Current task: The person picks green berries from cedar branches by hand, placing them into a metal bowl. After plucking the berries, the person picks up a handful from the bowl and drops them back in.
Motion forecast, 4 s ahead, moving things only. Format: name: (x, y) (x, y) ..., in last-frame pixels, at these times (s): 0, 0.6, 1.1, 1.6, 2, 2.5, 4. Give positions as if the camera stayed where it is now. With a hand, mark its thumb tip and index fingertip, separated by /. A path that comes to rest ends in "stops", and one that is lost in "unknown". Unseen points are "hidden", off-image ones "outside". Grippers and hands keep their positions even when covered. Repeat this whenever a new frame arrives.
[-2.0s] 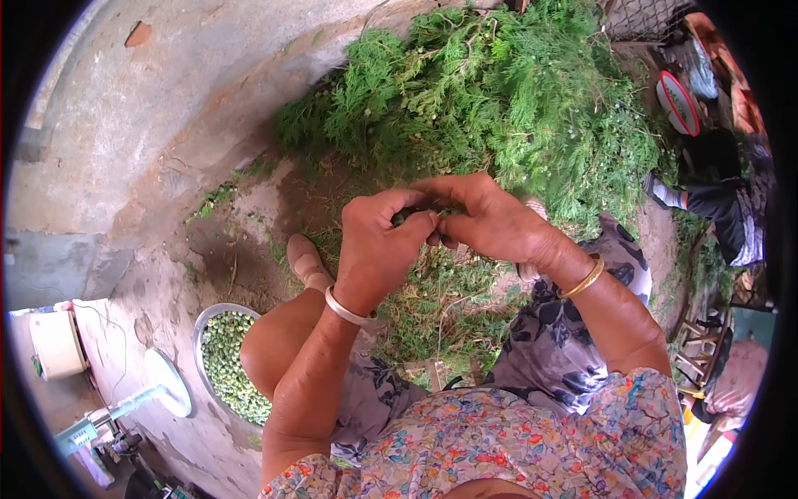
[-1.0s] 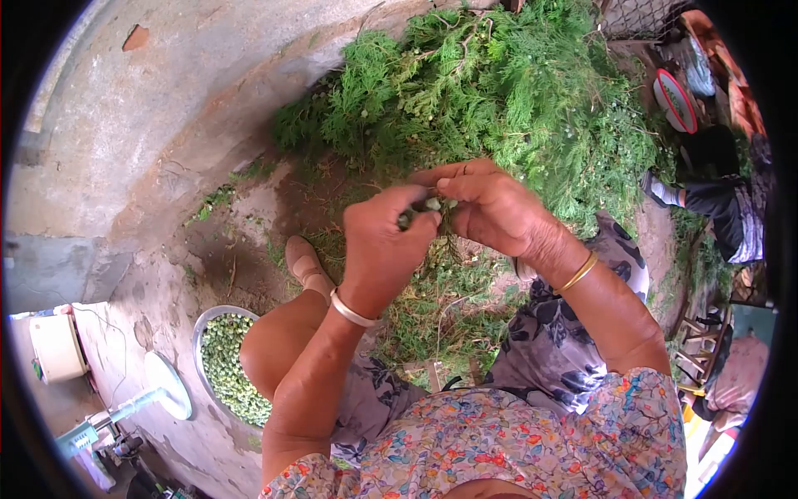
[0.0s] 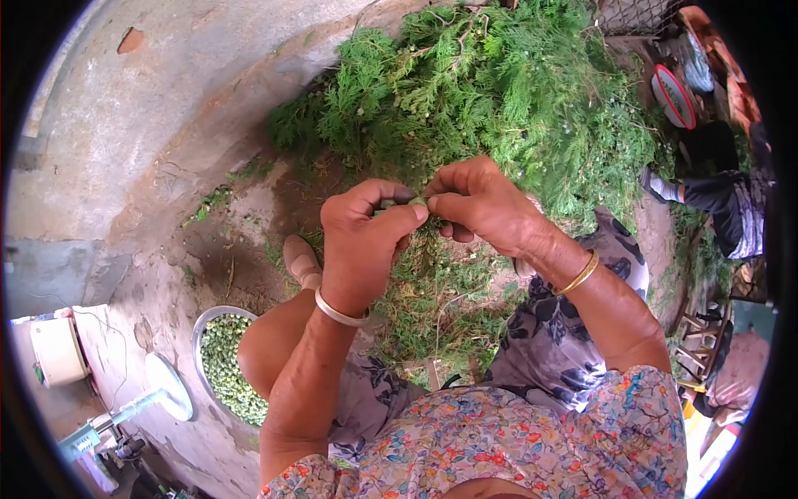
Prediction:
handful of green cedar berries: (397, 206) (383, 224) (432, 207) (405, 224) (411, 244) (467, 340) (288, 445)
left hand: (420, 212)/(415, 205) (368, 192)/(392, 182) (433, 213)/(427, 194) (408, 198)/(412, 194) (410, 206)/(414, 202) (491, 301)/(485, 292) (267, 435)/(274, 433)
right hand: (433, 206)/(427, 211) (471, 142)/(454, 146) (447, 156)/(418, 173) (426, 195)/(418, 180) (442, 218)/(440, 210) (489, 288)/(488, 275) (505, 311)/(508, 310)

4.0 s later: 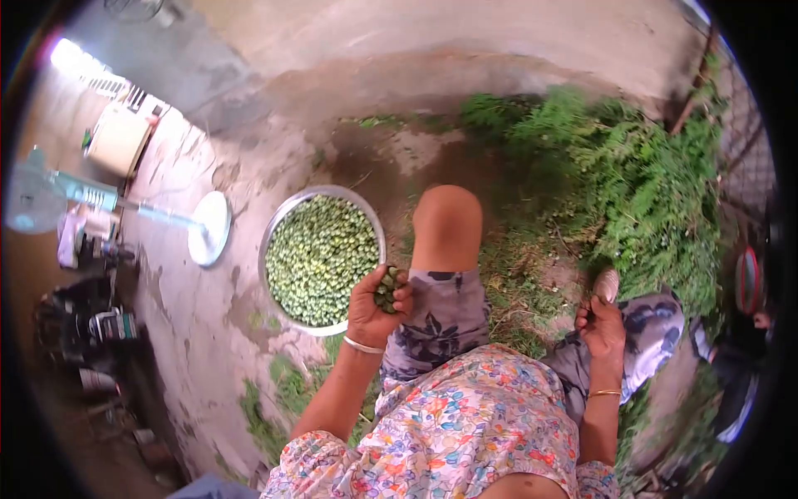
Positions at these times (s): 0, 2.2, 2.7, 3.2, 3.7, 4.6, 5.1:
handful of green cedar berries: hidden hidden hidden hidden hidden (529, 265) (587, 235)
left hand: (380, 268)/(389, 271) (375, 224)/(377, 222) (409, 170)/(404, 167) (524, 195)/(517, 186) (529, 277)/(525, 271) (538, 260)/(539, 258) (591, 227)/(593, 219)
right hand: (594, 295)/(594, 298) (557, 342)/(554, 324) (582, 325)/(585, 325) (632, 289)/(635, 284) (640, 268)/(646, 261) (639, 270)/(643, 253) (607, 258)/(615, 226)

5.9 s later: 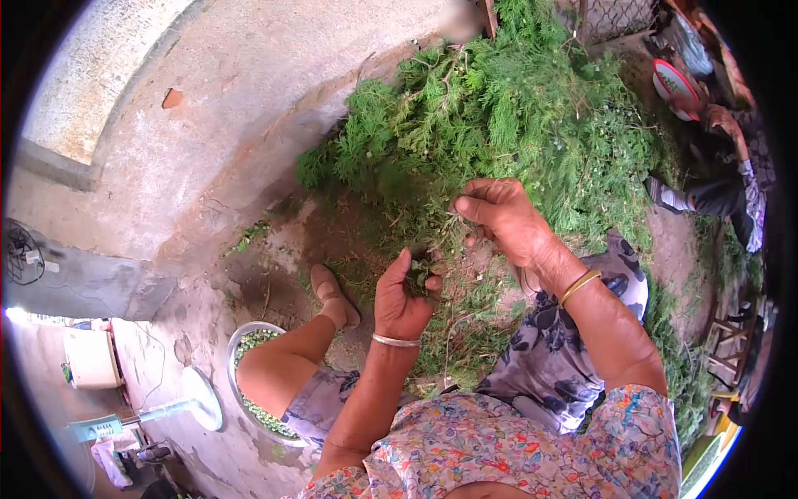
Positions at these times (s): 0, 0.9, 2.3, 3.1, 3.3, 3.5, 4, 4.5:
handful of green cedar berries: (419, 274) (445, 266) (432, 280) (425, 262) (432, 264) (441, 271) (448, 268) (449, 270)
left hand: (400, 250)/(417, 249) (415, 244)/(444, 238) (424, 250)/(439, 251) (370, 248)/(426, 241) (384, 248)/(435, 240) (396, 249)/(446, 246) (406, 247)/(452, 247) (439, 262)/(451, 257)
right hand: (458, 204)/(454, 207) (458, 255)/(458, 250) (459, 226)/(468, 225) (473, 285)/(457, 267) (462, 251)/(452, 239) (461, 263)/(455, 255) (452, 277)/(455, 258) (457, 274)/(457, 262)

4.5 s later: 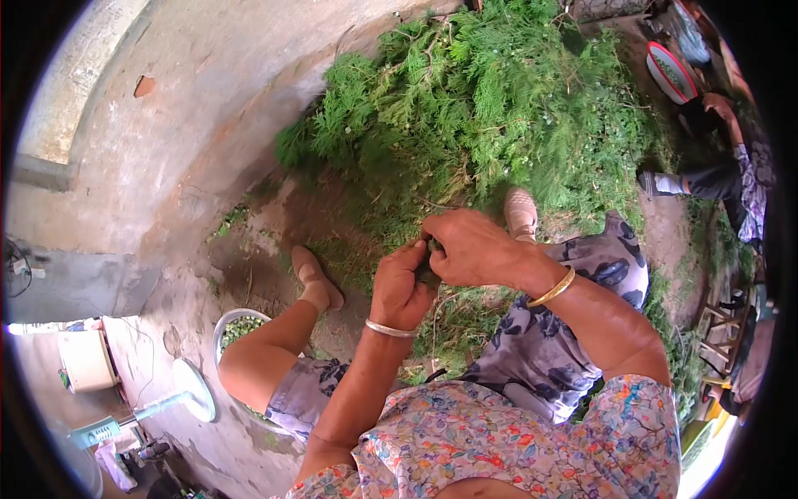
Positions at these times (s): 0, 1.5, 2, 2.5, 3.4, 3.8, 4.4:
handful of green cedar berries: (431, 251) (428, 235) (453, 197) (478, 198) (496, 188) (525, 176) (544, 176)
left hand: (421, 242)/(433, 237) (422, 241)/(431, 232) (412, 304)/(415, 289) (418, 296)/(414, 293) (413, 280)/(411, 278) (434, 281)/(432, 278) (438, 229)/(434, 229)
right hand: (441, 255)/(440, 242) (432, 240)/(431, 224) (448, 198)/(443, 191) (480, 169)/(476, 195) (491, 167)/(495, 190) (521, 152)/(525, 179) (545, 156)/(544, 184)

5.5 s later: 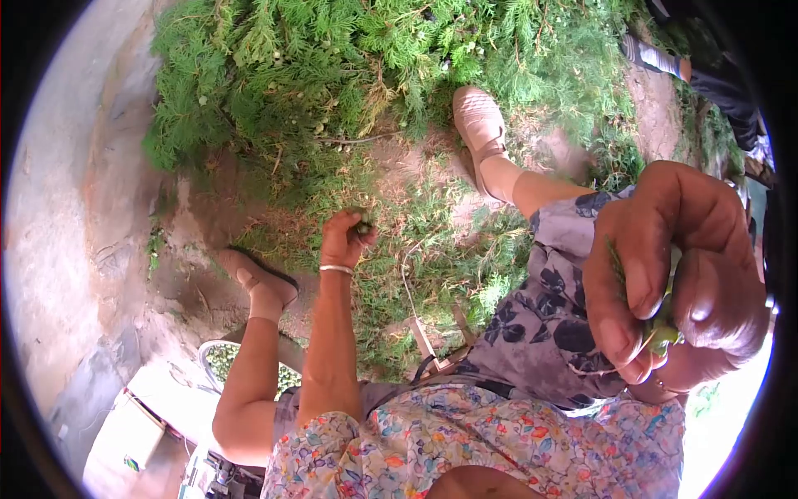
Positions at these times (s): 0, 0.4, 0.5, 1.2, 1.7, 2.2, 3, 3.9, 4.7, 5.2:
handful of green cedar berries: (658, 324) (651, 305) (636, 299) (300, 297) (178, 370) (193, 339) (184, 362) (213, 371) (203, 349) (185, 341)
small bunch of green cedar berries: (362, 230) (351, 243) (345, 249) (280, 334) (203, 347) (198, 365) (186, 375) (195, 391) (197, 375) (199, 365)
left hand: (364, 209)/(365, 211) (417, 187)/(411, 187) (422, 194)/(415, 195) (245, 307)/(275, 282) (146, 322)/(195, 317) (157, 349)/(182, 335) (140, 349)/(175, 351) (153, 362)/(178, 358) (196, 361)/(207, 347) (125, 344)/(188, 313)
right hand: (705, 282)/(647, 275) (674, 257)/(624, 267) (630, 259)/(599, 270) (262, 341)/(260, 301) (180, 388)/(178, 360) (190, 357)/(194, 339) (181, 377)/(184, 359) (165, 368)/(182, 339) (155, 325)/(180, 328) (139, 327)/(153, 304)

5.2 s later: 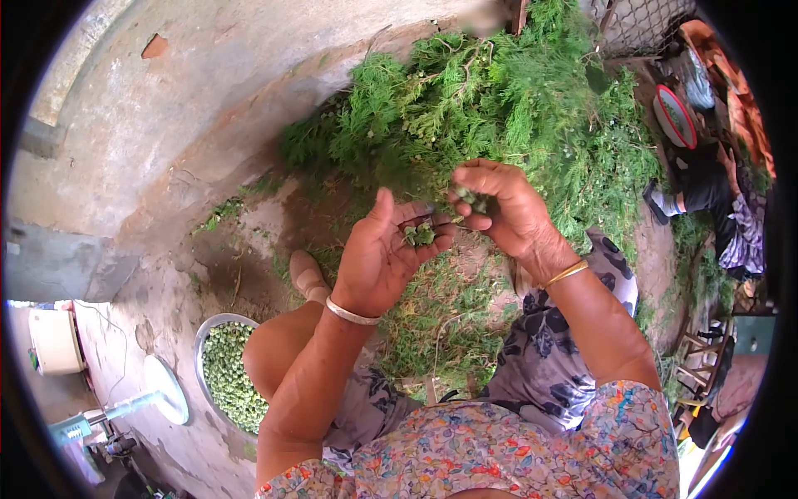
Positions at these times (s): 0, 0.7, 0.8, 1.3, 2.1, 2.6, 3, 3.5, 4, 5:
handful of green cedar berries: (471, 200) (442, 217) (443, 217) (460, 202) (442, 228) (452, 242) (460, 254) (471, 269) (511, 390) (454, 407)
small bunch of green cedar berries: (419, 233) (414, 227) (414, 228) (417, 227) hidden hidden hidden hidden hidden (420, 383)
left hand: (379, 188)/(438, 205) (417, 237)/(425, 195) (421, 239)/(426, 193) (426, 239)/(429, 191) (426, 249)/(425, 201) (423, 258)/(434, 201) (424, 257)/(440, 202) (442, 281)/(429, 276) (477, 395)/(478, 398) (402, 364)/(427, 360)
right hand: (464, 178)/(455, 182) (434, 227)/(435, 209) (434, 228)/(437, 209) (444, 213)/(447, 204) (428, 243)/(428, 237) (435, 252)/(437, 251) (435, 256)/(439, 255) (453, 267)/(450, 253) (501, 386)/(492, 369) (452, 394)/(431, 388)

